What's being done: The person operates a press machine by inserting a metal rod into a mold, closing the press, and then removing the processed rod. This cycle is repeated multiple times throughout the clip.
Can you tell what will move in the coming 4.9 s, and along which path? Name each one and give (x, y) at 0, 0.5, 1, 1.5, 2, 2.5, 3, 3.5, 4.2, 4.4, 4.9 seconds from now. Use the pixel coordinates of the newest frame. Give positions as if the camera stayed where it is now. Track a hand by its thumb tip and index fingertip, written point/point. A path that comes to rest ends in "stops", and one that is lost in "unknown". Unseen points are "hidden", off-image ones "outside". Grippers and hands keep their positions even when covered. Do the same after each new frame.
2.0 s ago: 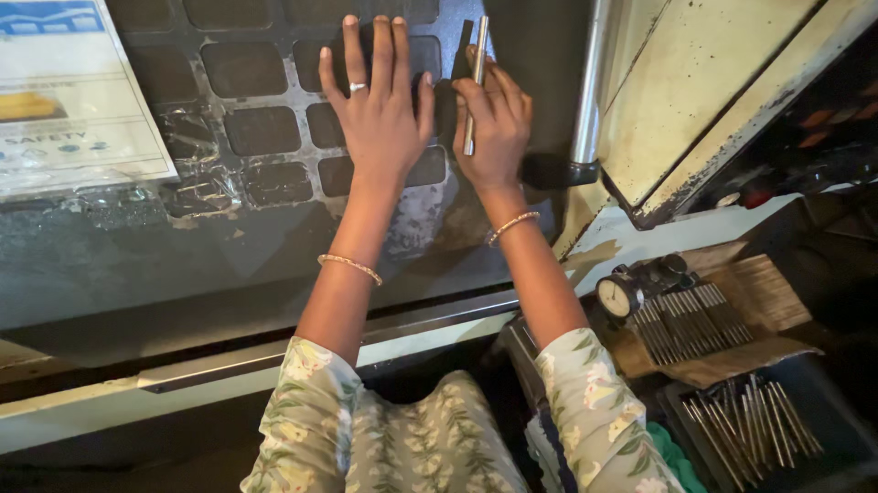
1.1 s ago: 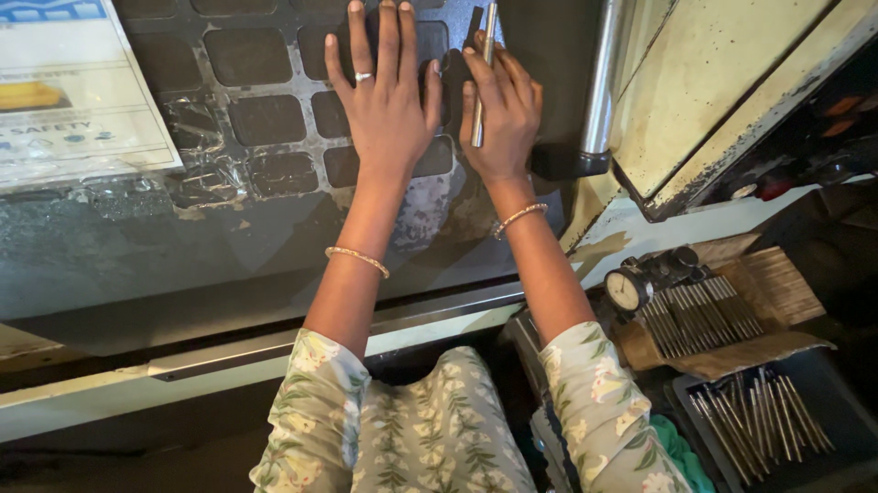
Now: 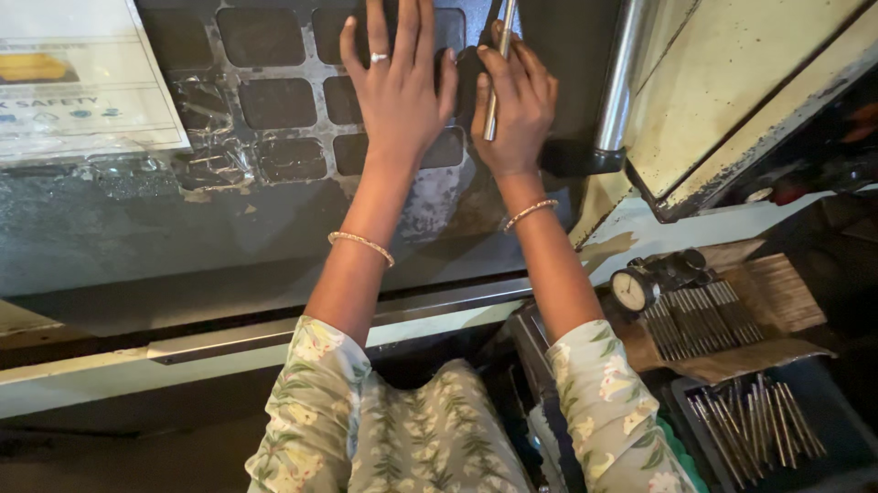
left hand: (446, 48)/outside (446, 51)/outside (445, 50)/outside (444, 50)/outside (444, 49)/outside (444, 49)/outside (444, 48)/(414, 3) (442, 47)/(406, 3) (443, 58)/(408, 7) (443, 63)/(411, 15) (440, 80)/(416, 40)

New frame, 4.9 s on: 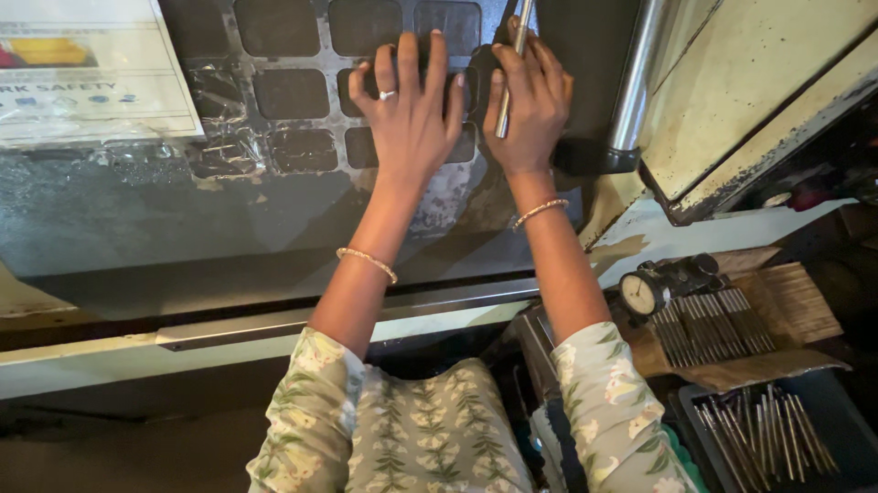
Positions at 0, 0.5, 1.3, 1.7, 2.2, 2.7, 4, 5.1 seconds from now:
left hand: (455, 77)/(432, 35) (457, 99)/(437, 52) (458, 104)/(436, 54) (459, 102)/(435, 54) (458, 102)/(435, 52) (458, 103)/(435, 52) (458, 102)/(434, 53) (460, 107)/(440, 47)

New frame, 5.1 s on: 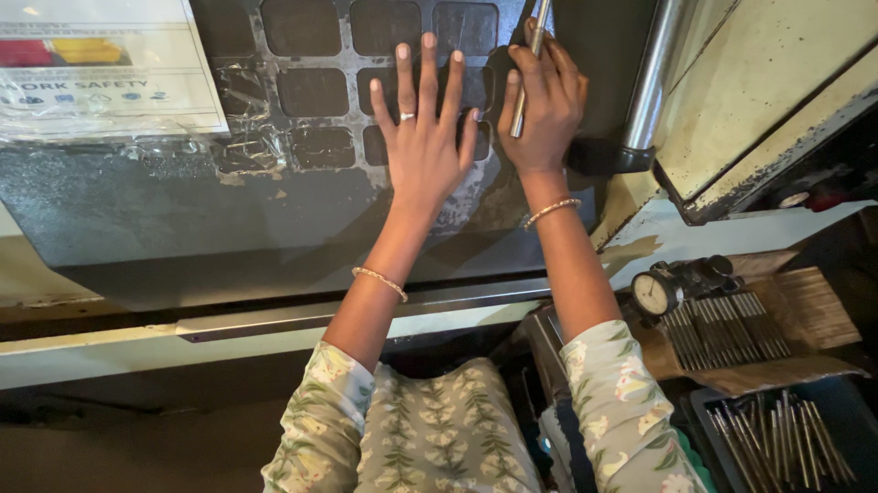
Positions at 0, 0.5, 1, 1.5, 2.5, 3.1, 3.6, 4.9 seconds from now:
sliding machine door with grid window and handle: (339, 131) (339, 131) (339, 131) (339, 131) (339, 131) (339, 131) (340, 136) (129, 192)
steel rod: (531, 66) (530, 66) (529, 66) (530, 66) (531, 66) (527, 80) (519, 108) (429, 345)
left hand: (472, 109)/(454, 50) (472, 110)/(452, 53) (470, 110)/(453, 52) (449, 117)/(448, 56) (454, 119)/(450, 57) (458, 107)/(454, 56) (695, 61)/(661, 20) (492, 102)/(475, 106)
right hand: (517, 69)/(513, 47) (515, 69)/(512, 48) (516, 69)/(512, 50) (516, 71)/(513, 49) (518, 71)/(515, 47) (515, 89)/(515, 64) (504, 115)/(510, 86) (431, 351)/(414, 342)

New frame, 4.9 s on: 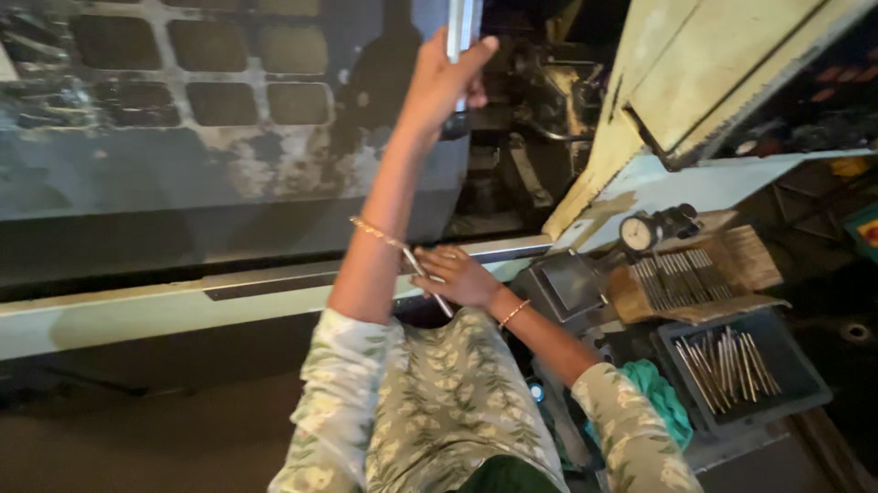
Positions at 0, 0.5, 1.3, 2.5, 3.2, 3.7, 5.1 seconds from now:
sliding machine door with grid window and handle: (185, 110) outside outside outside outside outside outside
steel rod: (428, 282) (358, 216) (298, 76) (275, 57) (288, 59) (276, 46) (268, 29)
steel rod: hidden hidden (288, 72) (302, 60) (332, 85) (307, 91) (305, 91)
left hand: (491, 43)/(476, 49) (205, 21)/(190, 32) (163, 48)/(138, 50) (158, 57)/(136, 60) (159, 59)/(139, 59) (170, 57)/(147, 60) (175, 50)/(153, 60)
right hand: (429, 288)/(414, 279) (379, 231)/(365, 216) (286, 92)/(291, 78) (305, 67)/(303, 64) (321, 85)/(326, 77) (288, 109)/(309, 77) (291, 113)/(308, 73)

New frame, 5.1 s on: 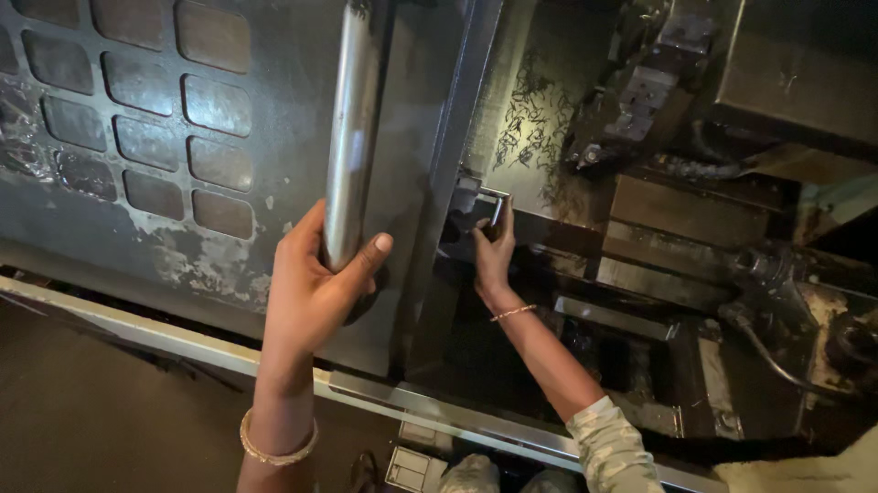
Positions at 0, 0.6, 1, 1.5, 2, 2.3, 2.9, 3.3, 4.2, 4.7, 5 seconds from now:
sliding machine door with grid window and handle: (185, 192) (168, 187) (172, 194) (146, 196) (200, 233) (331, 268) (544, 351) (595, 369) (588, 383) stops
steel rod: (491, 193) (478, 193) (479, 203) (471, 213) (471, 213) hidden hidden hidden hidden hidden hidden
steel rod: (497, 214) (502, 192) (516, 203) (480, 332) outside outside outside outside outside outside outside
left hand: (390, 236)/(365, 235) (369, 225)/(353, 211) (368, 236)/(351, 218) (343, 244)/(329, 231) (344, 252)/(319, 253) (500, 312)/(468, 298) outside outside outside outside outside
right hand: (474, 231)/(507, 196) (486, 190)/(492, 190) (495, 199)/(501, 199) (480, 355)/(483, 352) outside outside outside outside outside outside outside

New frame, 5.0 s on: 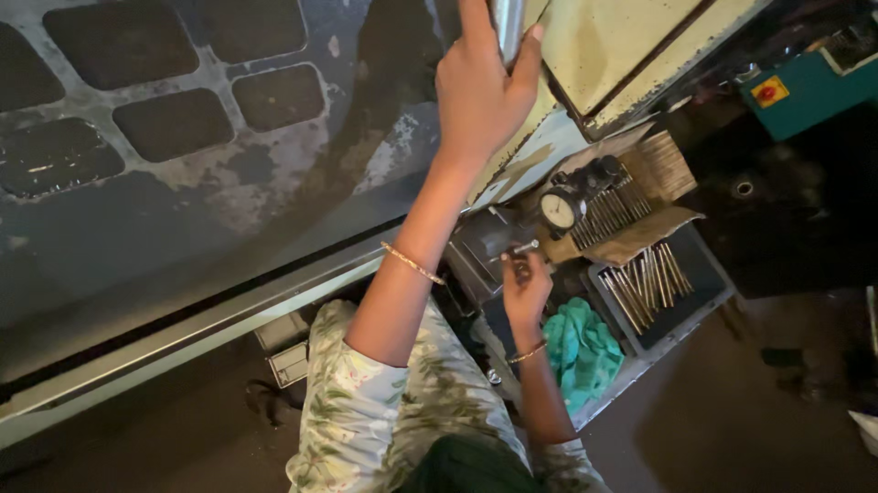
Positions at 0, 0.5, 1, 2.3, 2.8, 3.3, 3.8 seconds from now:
steel rod: (516, 251) (513, 249) (514, 249) (516, 238) (517, 232) (519, 229) (520, 252)
left hand: (535, 28)/outside (534, 31)/outside (533, 31)/outside (534, 28)/(495, 5) (533, 29)/(492, 2) (533, 27)/outside (533, 24)/(492, 3)

